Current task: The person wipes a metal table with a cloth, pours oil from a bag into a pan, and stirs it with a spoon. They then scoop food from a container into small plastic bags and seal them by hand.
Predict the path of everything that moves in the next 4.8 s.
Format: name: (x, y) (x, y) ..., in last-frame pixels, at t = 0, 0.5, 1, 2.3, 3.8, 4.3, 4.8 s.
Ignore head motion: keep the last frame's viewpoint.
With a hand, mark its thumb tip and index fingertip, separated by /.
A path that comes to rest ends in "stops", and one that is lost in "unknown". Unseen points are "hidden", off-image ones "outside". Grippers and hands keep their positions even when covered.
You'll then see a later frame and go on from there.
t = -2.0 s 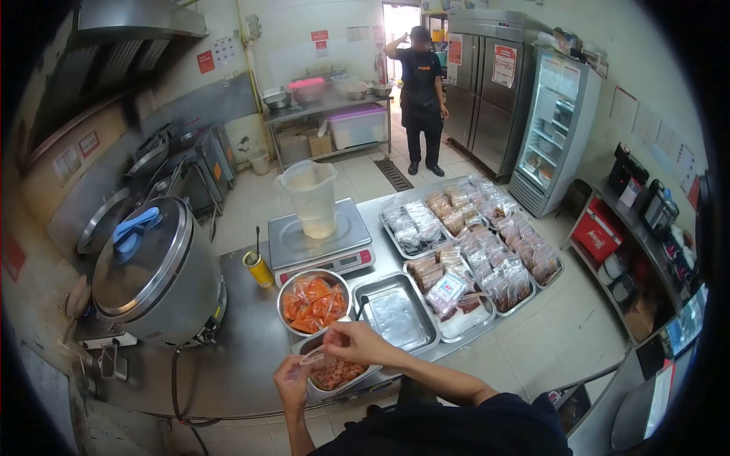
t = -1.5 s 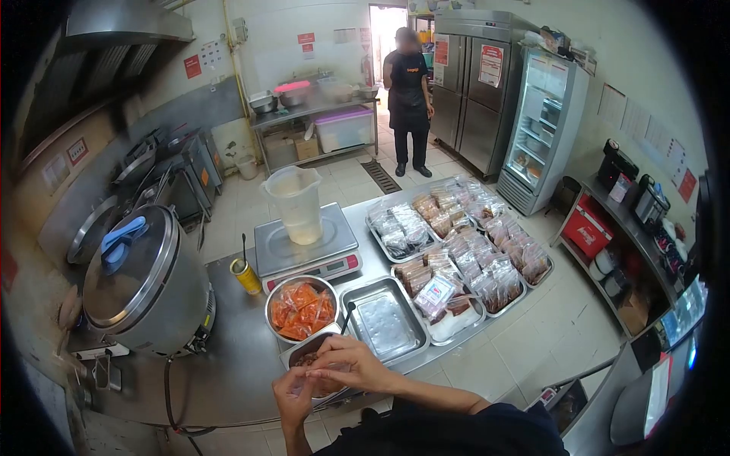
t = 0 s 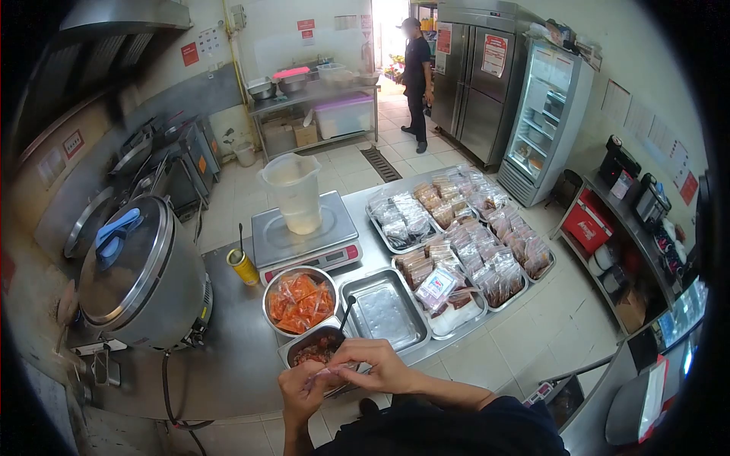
small clear zip bag: (331, 377) (335, 367) (343, 367) (375, 294) (347, 296) stops
small clear zip bag: hidden hidden hidden hidden (321, 360) (323, 352) (302, 352)
bunch of empty plastic bags: (308, 385) (300, 379) (314, 379) (338, 409) (307, 370) (314, 370) (284, 366)
left hand: (326, 368)/(323, 371) (316, 363)/(315, 366) (333, 364)/(330, 365) (345, 398)/(343, 392) (325, 358)/(326, 364) (320, 364)/(317, 369) (287, 349)/(293, 348)
right hand: (341, 372)/(334, 366) (352, 355)/(349, 350) (346, 366)/(338, 359) (380, 284)/(381, 285) (333, 366)/(330, 354) (331, 350)/(331, 344) (312, 338)/(312, 339)

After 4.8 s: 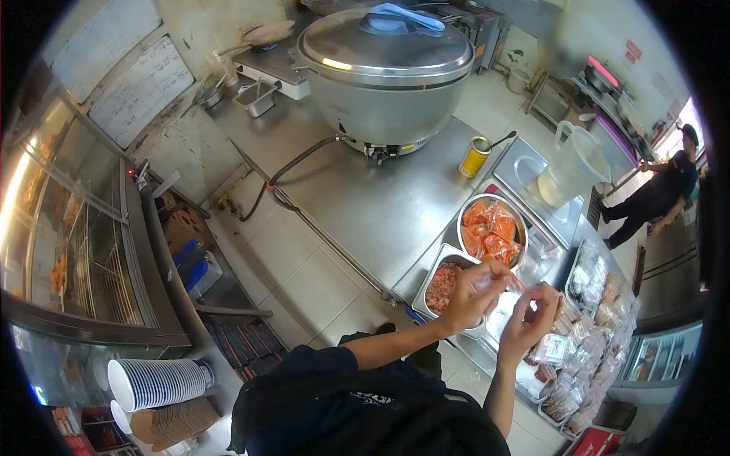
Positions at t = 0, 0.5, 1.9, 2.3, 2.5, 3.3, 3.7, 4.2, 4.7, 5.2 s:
small clear zip bag: (510, 293) (511, 320) (465, 328) (458, 331) (435, 318) (415, 287) (444, 290) (467, 291) (494, 287) (491, 293)
bunch of empty plastic bags: (484, 283) (484, 298) (443, 316) (437, 320) (416, 307) (401, 303) (425, 278) (456, 279) (471, 281) (475, 282)
long black spoon: (514, 289) (514, 289) (514, 289) (514, 289) (512, 289) (482, 301) (512, 297) (537, 288) (554, 302) (546, 304)
left hand: (506, 277)/(508, 281) (502, 316)/(495, 308) (454, 325)/(453, 316) (446, 336)/(456, 319) (430, 321)/(436, 305) (418, 287)/(420, 281) (440, 286)/(440, 280) (470, 294)/(467, 290) (487, 297)/(492, 285) (491, 294)/(494, 280)
right hand: (528, 294)/(532, 297) (522, 324)/(522, 328) (473, 336)/(482, 323) (501, 318)/(502, 314) (513, 288)/(518, 288) (488, 298)/(480, 297) (529, 300)/(519, 301) (533, 288)/(530, 284) (543, 302)/(545, 297) (537, 307)/(537, 302)

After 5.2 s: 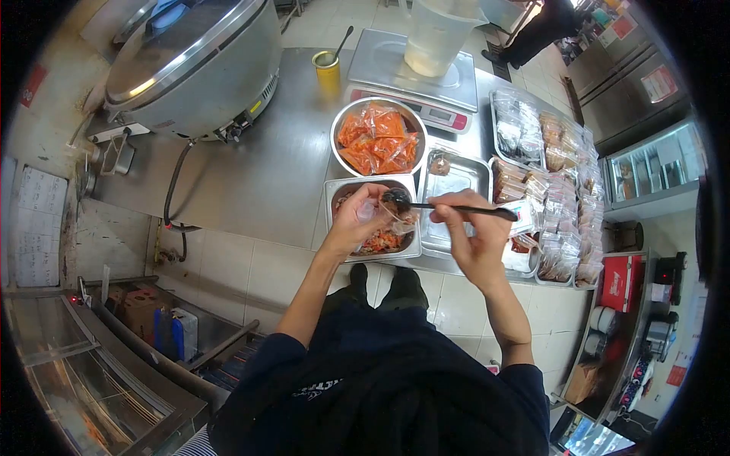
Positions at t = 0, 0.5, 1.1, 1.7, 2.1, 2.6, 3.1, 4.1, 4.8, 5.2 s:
small clear zip bag: (392, 211) (371, 202) (370, 201) (381, 201) (380, 199) (371, 206) (397, 205) (430, 239) (448, 165) (448, 154)
bunch of empty plastic bags: (366, 210) (340, 211) (347, 219) (353, 248) (358, 247) (341, 206) (352, 217) (401, 240) (353, 225) (402, 245)
long black spoon: (448, 207) (426, 199) (440, 181) stops
left hand: (391, 214)/(389, 195) (368, 205)/(351, 190) (368, 205)/(346, 204) (356, 207)/(361, 204) (364, 203)/(365, 198) (354, 195)/(349, 196) (386, 215)/(379, 197) (429, 229)/(426, 230) (361, 200)/(358, 184) (420, 218)/(421, 204)
right hand: (444, 210)/(440, 205) (431, 200)/(435, 203) (387, 206)/(386, 219) (394, 211)/(391, 216) (398, 200)/(394, 198) (389, 197)/(396, 200) (412, 186)/(422, 194) (452, 239)/(455, 236) (468, 148)/(467, 147) (426, 215)/(425, 210)

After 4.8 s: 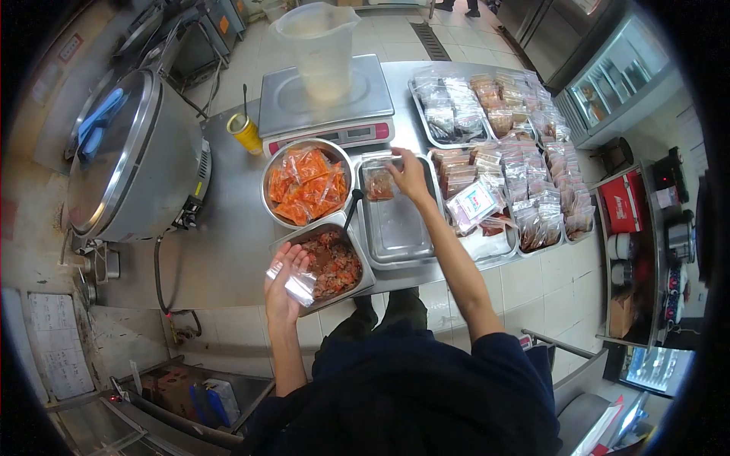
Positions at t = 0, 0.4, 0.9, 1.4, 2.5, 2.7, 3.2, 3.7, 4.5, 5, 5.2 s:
small clear zip bag: hidden (340, 265) (344, 266) (330, 299) (411, 181) (408, 164) (404, 138) (352, 267) (325, 302) (302, 282) (305, 292)
bunch of empty plastic bags: (293, 284) (333, 295) (319, 312) (300, 296) (279, 314) (284, 313) (302, 310) (336, 315) (305, 322) (295, 309) (296, 313)
left hand: (290, 261)/(287, 244) (339, 266)/(340, 249) (334, 288)/(340, 285) (324, 289)/(329, 290) (278, 293)/(270, 280) (273, 288)/(274, 272) (286, 287)/(293, 270) (336, 286)/(339, 268) (324, 298)/(328, 302) (312, 294)/(313, 292) (318, 302)/(315, 298)
right hand: (393, 157)/(392, 156) (344, 260)/(344, 255) (353, 249)/(350, 245) (335, 298)/(337, 287) (433, 190)/(435, 180) (431, 203)/(433, 199) (398, 140)/(407, 127) (361, 267)/(358, 261) (338, 312)/(342, 302) (322, 299)/(333, 287) (325, 306)/(336, 295)

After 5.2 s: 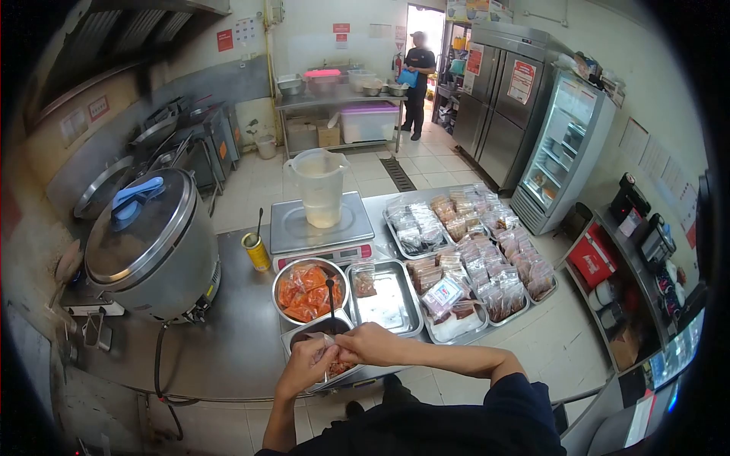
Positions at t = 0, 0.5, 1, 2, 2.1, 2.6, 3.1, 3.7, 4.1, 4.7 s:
small clear zip bag: (325, 343) (315, 318) (317, 321) (333, 353) (323, 348) (313, 317) (324, 317) (342, 329) (342, 356) (322, 381)
bunch of empty plastic bags: (318, 359) (309, 348) (306, 344) (317, 376) (309, 378) (300, 345) (305, 345) (316, 340) (324, 361) (307, 387)
left hand: (336, 348)/(333, 348) (322, 338)/(321, 336) (318, 331)/(314, 335) (311, 344)/(319, 356) (309, 348)/(310, 353) (305, 325)/(298, 333) (314, 334)/(305, 335) (330, 327)/(324, 324) (346, 363)/(338, 345) (317, 385)/(320, 375)
right hand: (340, 354)/(348, 345) (329, 345)/(337, 334) (328, 328)/(331, 318) (345, 336)/(335, 349) (347, 350)/(339, 352) (337, 313)/(355, 303) (342, 317)/(359, 304) (351, 356)/(356, 341) (358, 363)/(351, 359) (369, 311)/(371, 304)

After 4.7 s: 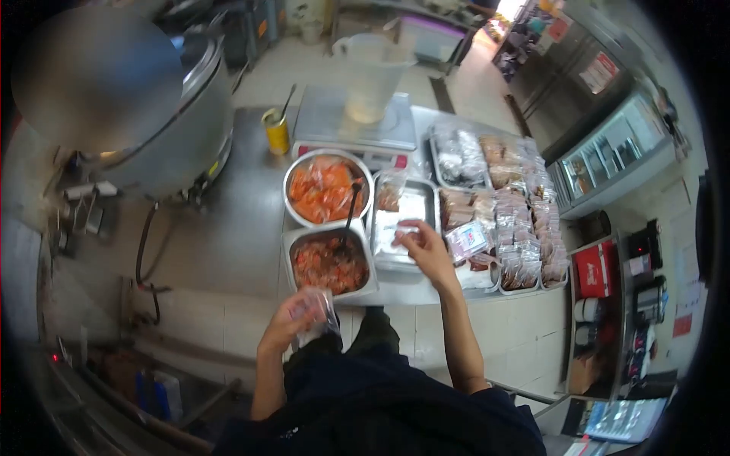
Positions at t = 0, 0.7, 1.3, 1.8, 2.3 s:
small clear zip bag: (321, 308) (277, 317) (283, 306) (283, 301) (434, 285)
bunch of empty plastic bags: (301, 311) (273, 342) (286, 336) (282, 333) (411, 319)
long black spoon: (349, 217) (344, 251) (329, 254) (321, 269) (374, 261)
left hand: (314, 312)/(320, 299) (272, 315)/(279, 311) (272, 304)/(288, 303) (275, 300)/(283, 299) (431, 282)/(434, 286)
right hand: (397, 236)/(400, 227) (351, 249)/(355, 245) (346, 254)/(347, 250) (331, 275)/(335, 267) (466, 271)/(471, 265)

